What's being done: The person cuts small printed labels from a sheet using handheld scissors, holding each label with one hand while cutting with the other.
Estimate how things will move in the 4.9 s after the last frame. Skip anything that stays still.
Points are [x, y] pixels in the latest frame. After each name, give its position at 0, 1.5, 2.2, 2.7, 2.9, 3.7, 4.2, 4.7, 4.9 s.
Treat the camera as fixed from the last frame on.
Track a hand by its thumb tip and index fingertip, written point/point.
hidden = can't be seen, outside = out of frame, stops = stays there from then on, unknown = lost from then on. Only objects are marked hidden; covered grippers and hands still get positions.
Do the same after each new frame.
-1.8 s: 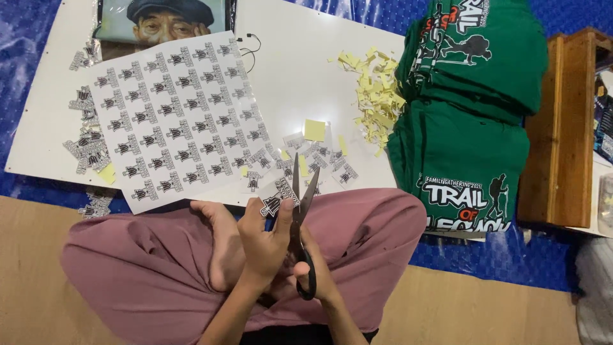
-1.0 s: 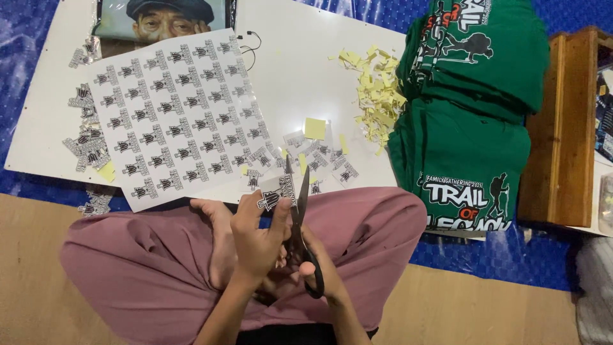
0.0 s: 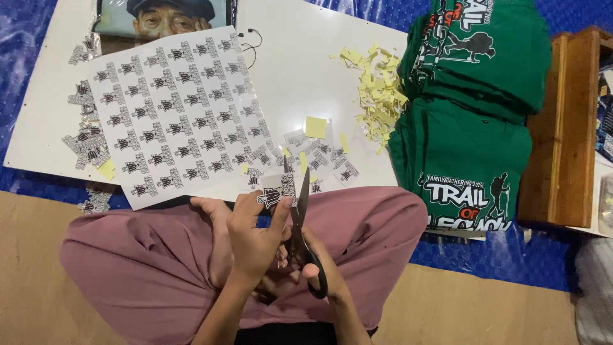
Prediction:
left hand: [287, 200]/[269, 221] [284, 200]/[267, 222] [287, 201]/[275, 217] [286, 201]/[279, 208] [285, 202]/[268, 221] stops
right hand: [313, 271]/[278, 231] [313, 271]/[283, 246] [314, 271]/[279, 241] [313, 270]/[284, 246] [311, 269]/[287, 250] stops

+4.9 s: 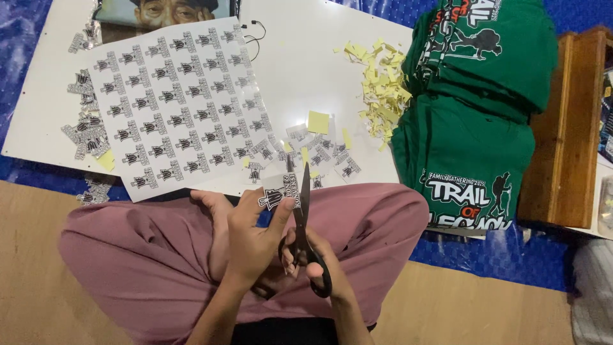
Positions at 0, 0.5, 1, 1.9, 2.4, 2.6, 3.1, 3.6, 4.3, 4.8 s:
left hand: [289, 200]/[273, 219] [289, 200]/[279, 212] [289, 202]/[284, 210] [288, 206]/[265, 224] [291, 205]/[275, 216] [292, 204]/[295, 203] [291, 204]/[292, 199] [289, 205]/[279, 214] [289, 204]/[281, 215] [290, 201]/[275, 219]

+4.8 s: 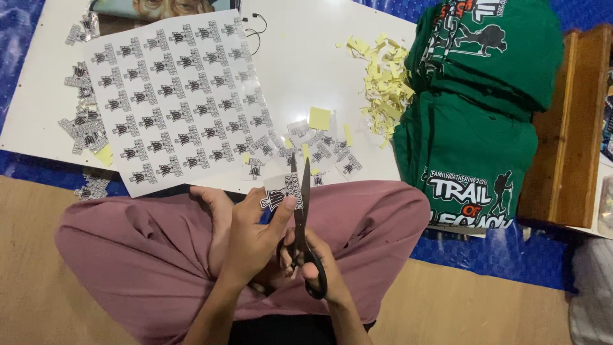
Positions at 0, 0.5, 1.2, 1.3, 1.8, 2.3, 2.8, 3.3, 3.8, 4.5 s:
black-handled scissors: [300, 223] [298, 217] [354, 179] [359, 180] [317, 232] [306, 238] [306, 236] [306, 235] stops
small printed label: [283, 194] [282, 193] [299, 210] [303, 204] [293, 195] [297, 198] [300, 199] [301, 199] [302, 196] [293, 204]
left hand: [291, 199]/[275, 218] [290, 199]/[277, 215] [308, 220]/[297, 221] [305, 216]/[296, 222] [290, 212]/[289, 221] [292, 214]/[292, 227] [297, 215]/[293, 231] [299, 216]/[295, 227] [298, 214]/[297, 224] [302, 216]/[303, 210]
right hand: [311, 270]/[286, 245] [303, 267]/[287, 244] [317, 204]/[333, 181] [319, 199]/[339, 172] [313, 282]/[299, 222] [310, 295]/[293, 216] [312, 292]/[291, 215] [313, 290]/[291, 214] [319, 287]/[292, 213] [319, 285]/[288, 224]

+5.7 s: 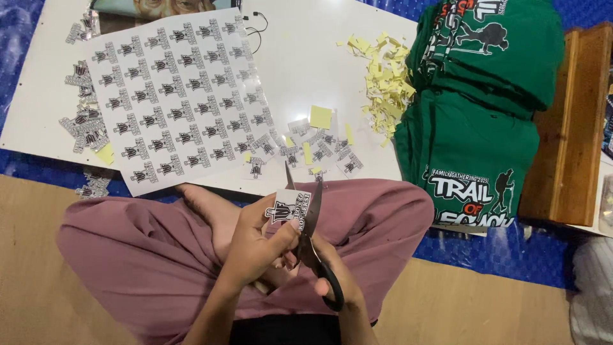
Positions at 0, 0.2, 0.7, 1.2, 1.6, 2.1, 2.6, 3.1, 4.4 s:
black-handled scissors: [305, 239] [305, 238] [306, 231] [339, 213] [364, 188] [317, 205] [353, 181] [322, 213] [304, 228]
small printed label: [289, 209] [289, 210] [291, 208] [295, 203] [309, 207] [282, 190] [306, 199] [306, 189] [312, 191]
left hand: [298, 218]/[296, 222] [298, 219]/[296, 220] [302, 216]/[300, 216] [307, 212]/[308, 195] [312, 218]/[295, 226] [291, 198]/[290, 201] [299, 208]/[290, 218] [293, 197]/[287, 213] [297, 204]/[295, 217]
right hand: [324, 286]/[286, 229] [323, 286]/[285, 233] [311, 280]/[290, 215] [325, 251]/[310, 237] [322, 209]/[342, 192] [315, 243]/[297, 199] [317, 203]/[329, 188] [312, 254]/[299, 214] [295, 273]/[288, 214]

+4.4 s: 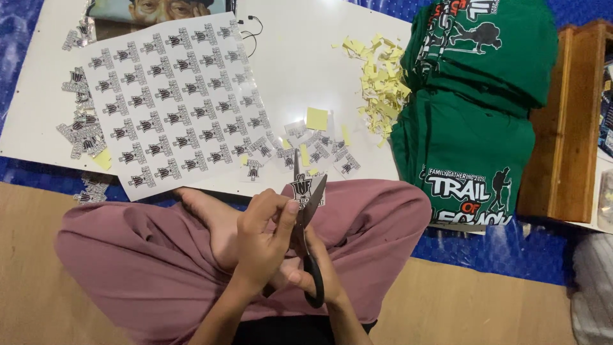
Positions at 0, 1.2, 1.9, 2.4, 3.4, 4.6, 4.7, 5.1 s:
small printed label: [307, 191] [308, 192] [309, 190] [306, 188] [305, 190] [310, 204] stops
left hand: [293, 204]/[291, 217] [295, 206]/[293, 221] [299, 206]/[295, 222] [299, 205]/[296, 220] [294, 203]/[288, 220] [297, 212]/[282, 227] stops
right hand: [291, 273]/[285, 214] [299, 278]/[286, 212] [310, 272]/[289, 209] [322, 271]/[289, 207] [320, 273]/[288, 210] [333, 282]/[285, 229] [331, 280]/[286, 225] [337, 279]/[286, 219]

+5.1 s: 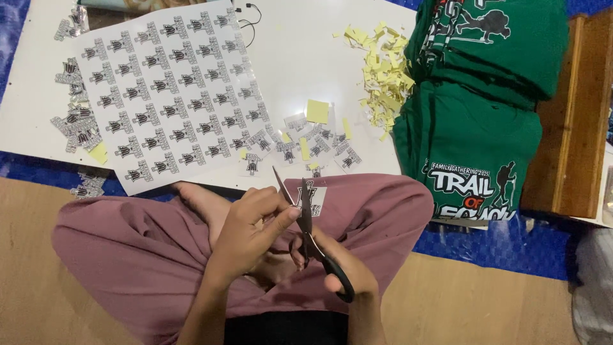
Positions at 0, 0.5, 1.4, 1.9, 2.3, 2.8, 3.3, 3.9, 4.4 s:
black-handled scissors: [306, 233] [306, 232] [306, 231] [344, 208] [365, 187] [358, 189] [364, 193] [362, 200] [363, 202]
small printed label: [309, 201] [309, 200] [307, 198] [305, 184] [321, 194] [306, 196] stops
left hand: [297, 211]/[283, 226] [298, 212]/[285, 225] [297, 211]/[279, 226] [294, 199]/[290, 215] [317, 207]/[304, 213] [300, 202]/[283, 223] [307, 207]/[295, 225] [299, 203]/[283, 223] [302, 202]/[290, 219]
right hand: [336, 281]/[285, 216] [337, 280]/[288, 216] [336, 279]/[285, 221] [315, 238]/[321, 208] [320, 204]/[340, 189] [309, 215]/[333, 195] [311, 212]/[335, 196] [306, 212]/[336, 201] [312, 210]/[336, 204]

